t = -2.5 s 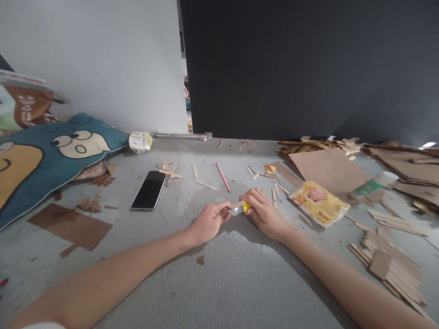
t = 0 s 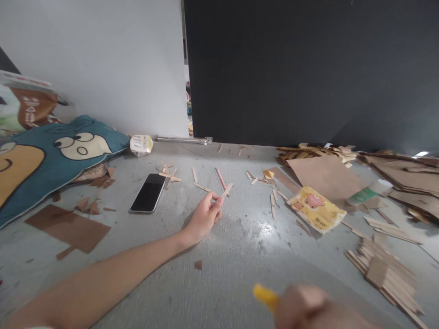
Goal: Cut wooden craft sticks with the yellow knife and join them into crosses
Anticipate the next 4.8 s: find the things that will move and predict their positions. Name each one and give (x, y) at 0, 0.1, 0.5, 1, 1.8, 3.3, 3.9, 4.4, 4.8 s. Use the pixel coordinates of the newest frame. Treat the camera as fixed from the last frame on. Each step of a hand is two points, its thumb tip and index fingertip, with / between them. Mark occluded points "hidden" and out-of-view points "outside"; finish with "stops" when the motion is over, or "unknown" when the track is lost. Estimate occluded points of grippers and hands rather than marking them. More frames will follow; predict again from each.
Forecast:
yellow and black utility knife: hidden hidden (255, 204) (249, 207) (250, 206) (247, 206) stops
wooden craft stick: (225, 193) (226, 193) (234, 206) (232, 207) (222, 190) stops
left hand: (224, 197)/(219, 205) (225, 197)/(220, 206) (233, 207)/(226, 217) (232, 206)/(226, 216) (223, 193)/(219, 202) (221, 192)/(218, 199) stops

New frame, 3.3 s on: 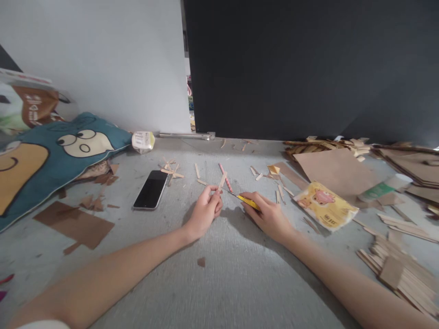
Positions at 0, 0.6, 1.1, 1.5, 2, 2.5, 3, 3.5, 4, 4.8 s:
wooden craft stick: (222, 183) (224, 183) (224, 183) (224, 184) (230, 188) stops

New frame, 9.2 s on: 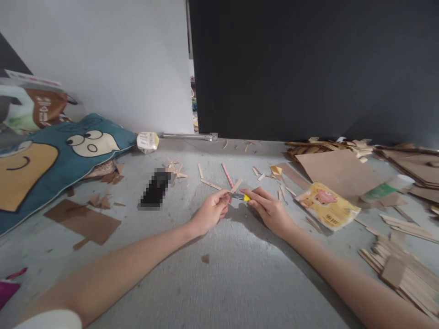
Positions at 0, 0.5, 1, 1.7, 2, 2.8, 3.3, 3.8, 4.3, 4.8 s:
wooden craft stick: (234, 188) (234, 186) (233, 186) (236, 188) (234, 187) (236, 189) (225, 184) stops
left hand: (233, 194)/(231, 203) (231, 192)/(229, 203) (230, 192)/(229, 202) (232, 195)/(234, 204) (231, 194)/(232, 204) (232, 195)/(230, 206) (225, 187)/(225, 198) (229, 188)/(232, 192) (230, 190)/(232, 188) (229, 191)/(230, 185)

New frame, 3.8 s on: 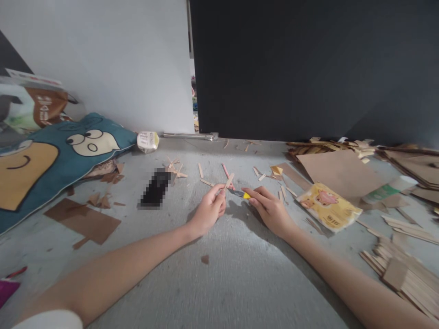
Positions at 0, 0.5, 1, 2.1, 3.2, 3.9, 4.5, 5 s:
yellow and black utility knife: (247, 196) (247, 196) (247, 196) (249, 194) (249, 204) (250, 202) (260, 196) (251, 221)
wooden craft stick: (228, 184) (227, 183) (229, 184) (227, 181) (234, 188) (238, 191) (231, 185) (231, 184)
left hand: (230, 189)/(232, 192) (231, 191)/(232, 188) (230, 191)/(230, 185) (227, 189)/(225, 191) (232, 193)/(230, 201) (235, 197)/(239, 193) (229, 191)/(225, 197) (228, 191)/(226, 204)
right hand: (251, 198)/(240, 190) (251, 197)/(241, 190) (251, 199)/(240, 191) (253, 197)/(243, 188) (250, 206)/(238, 198) (251, 201)/(239, 196) (258, 198)/(251, 195) (242, 207)/(234, 210)

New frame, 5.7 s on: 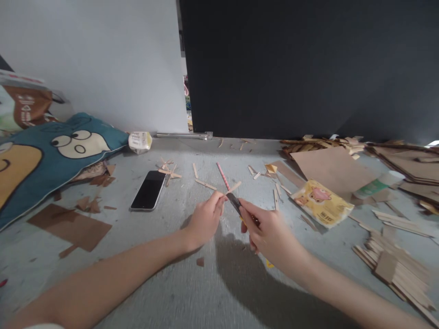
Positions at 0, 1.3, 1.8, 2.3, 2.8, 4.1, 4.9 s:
yellow and black utility knife: (250, 220) (259, 227) (247, 198) (247, 201) (250, 211) (243, 208) (242, 205)
wooden craft stick: (233, 189) (233, 196) (222, 185) (229, 193) (229, 218) (231, 209) (229, 214)
left hand: (224, 197)/(224, 207) (225, 197)/(225, 208) (222, 189)/(220, 196) (231, 199)/(230, 199) (238, 209)/(235, 213) (232, 200)/(228, 204) (230, 196)/(229, 202)
right hand: (239, 212)/(233, 218) (237, 205)/(242, 219) (245, 201)/(238, 203) (246, 204)/(236, 198) (243, 210)/(233, 206) (246, 206)/(236, 208) (247, 202)/(239, 206)

